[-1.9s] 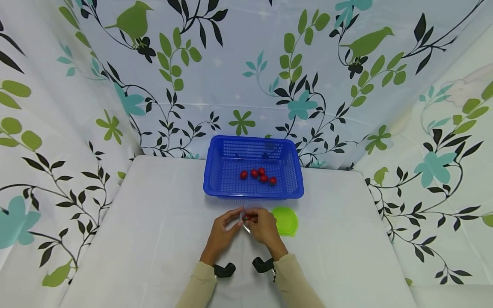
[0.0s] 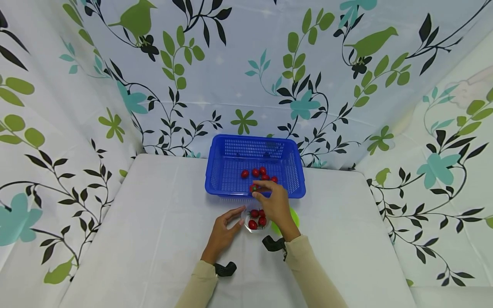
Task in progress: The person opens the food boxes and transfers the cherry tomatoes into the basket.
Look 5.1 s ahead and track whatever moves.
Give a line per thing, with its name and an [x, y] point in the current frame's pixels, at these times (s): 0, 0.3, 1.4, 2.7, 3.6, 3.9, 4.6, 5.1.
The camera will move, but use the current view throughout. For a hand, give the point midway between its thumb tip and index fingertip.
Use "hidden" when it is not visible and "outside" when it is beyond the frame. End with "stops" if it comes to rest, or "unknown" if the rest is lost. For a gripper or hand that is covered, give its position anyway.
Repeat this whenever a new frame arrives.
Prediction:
red cherry tomato: [253, 188] [253, 182] [252, 171] [250, 171] [249, 174] stops
right hand: [249, 187] [247, 181] [249, 171] [248, 170] [248, 171] [248, 167] [253, 166] [257, 189]

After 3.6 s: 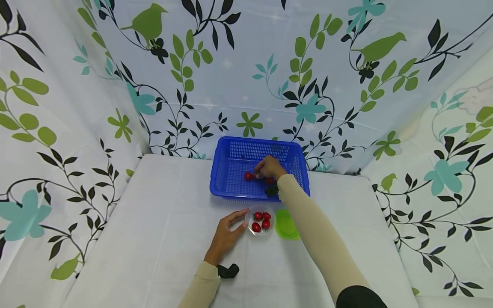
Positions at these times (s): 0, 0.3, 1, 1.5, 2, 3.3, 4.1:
right hand: [253, 174] [253, 169] [258, 169] [261, 191] [259, 210] [252, 219] [247, 217]

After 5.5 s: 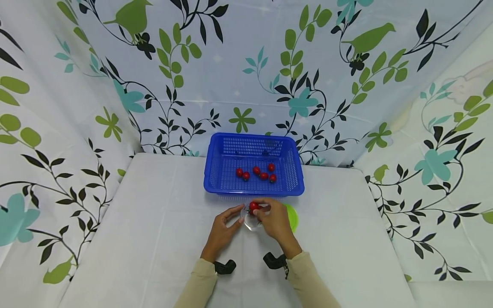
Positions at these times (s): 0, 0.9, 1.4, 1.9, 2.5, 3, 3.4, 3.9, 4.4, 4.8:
red cherry tomato: [253, 206] [256, 186] [257, 173] [257, 167] [253, 162] [250, 163] [249, 167] stops
right hand: [249, 206] [250, 185] [252, 173] [252, 166] [249, 162] [246, 163] stops

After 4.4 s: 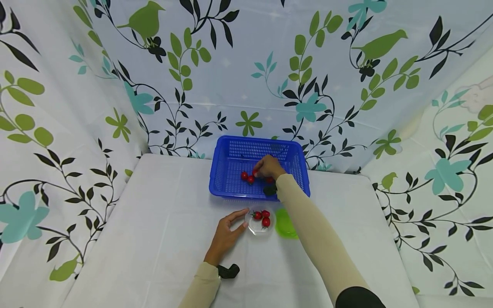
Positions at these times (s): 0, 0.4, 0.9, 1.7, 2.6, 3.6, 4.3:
right hand: [251, 173] [251, 169] [249, 160] [254, 191] [255, 214] [251, 216] [246, 217]

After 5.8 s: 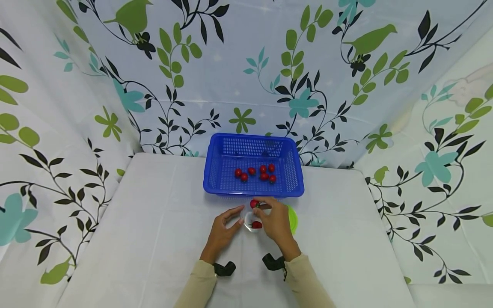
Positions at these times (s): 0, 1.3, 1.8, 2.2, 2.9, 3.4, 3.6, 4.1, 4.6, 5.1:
red cherry tomato: [254, 204] [257, 177] [258, 170] [255, 167] [255, 165] [255, 165] [256, 165] [257, 168] [255, 170] [257, 173]
right hand: [250, 203] [252, 176] [253, 170] [251, 167] [254, 164] [254, 164] [254, 165] [255, 168] [253, 170] [256, 166]

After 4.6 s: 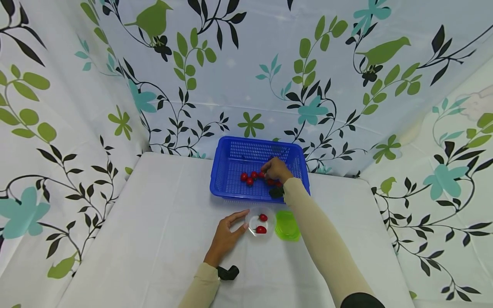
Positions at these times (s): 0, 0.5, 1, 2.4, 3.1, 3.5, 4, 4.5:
right hand: [260, 174] [262, 170] [261, 164] [259, 207] [259, 220] [256, 223] [252, 225] [250, 222]

